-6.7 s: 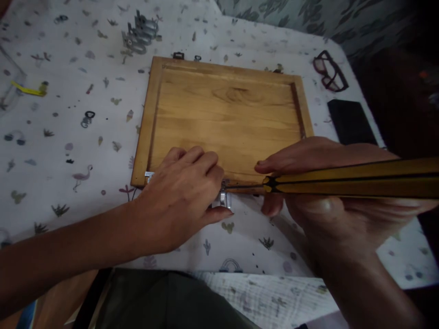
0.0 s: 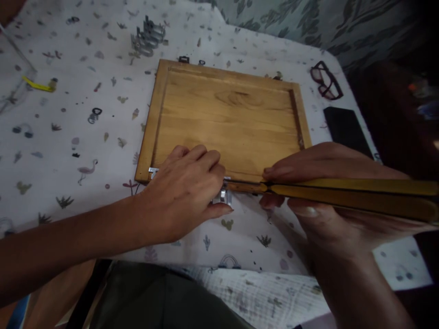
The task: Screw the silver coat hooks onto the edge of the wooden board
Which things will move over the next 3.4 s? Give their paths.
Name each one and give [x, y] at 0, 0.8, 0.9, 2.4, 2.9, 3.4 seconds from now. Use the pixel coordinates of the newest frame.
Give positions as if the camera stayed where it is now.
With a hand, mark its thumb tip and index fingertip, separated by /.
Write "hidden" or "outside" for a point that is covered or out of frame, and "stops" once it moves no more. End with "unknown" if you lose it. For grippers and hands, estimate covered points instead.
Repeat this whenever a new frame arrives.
yellow and black screwdriver: [333, 194] hidden hidden [335, 162] [332, 174] [331, 170]

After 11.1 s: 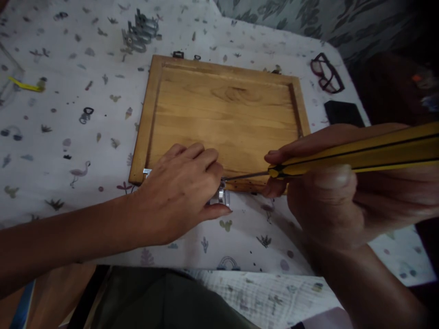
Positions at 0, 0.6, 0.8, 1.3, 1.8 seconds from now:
yellow and black screwdriver: [336, 160] [334, 175] [336, 174] [345, 166] hidden
right hand: [290, 164]/[281, 160] [260, 190]/[264, 173] [275, 177]/[270, 176] [286, 178]/[279, 142] unknown

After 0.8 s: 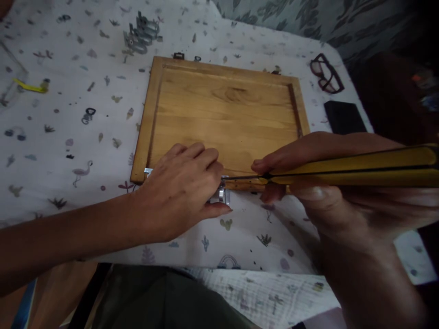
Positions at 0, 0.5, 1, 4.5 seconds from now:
yellow and black screwdriver: [333, 172] [341, 163] hidden hidden
right hand: [274, 175]/[269, 174] [284, 175]/[277, 140] unknown

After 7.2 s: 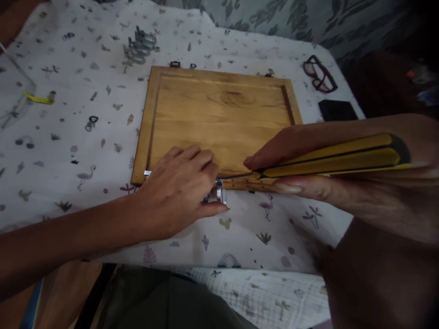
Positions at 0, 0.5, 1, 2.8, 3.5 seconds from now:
yellow and black screwdriver: hidden [315, 159] [326, 148] hidden hidden

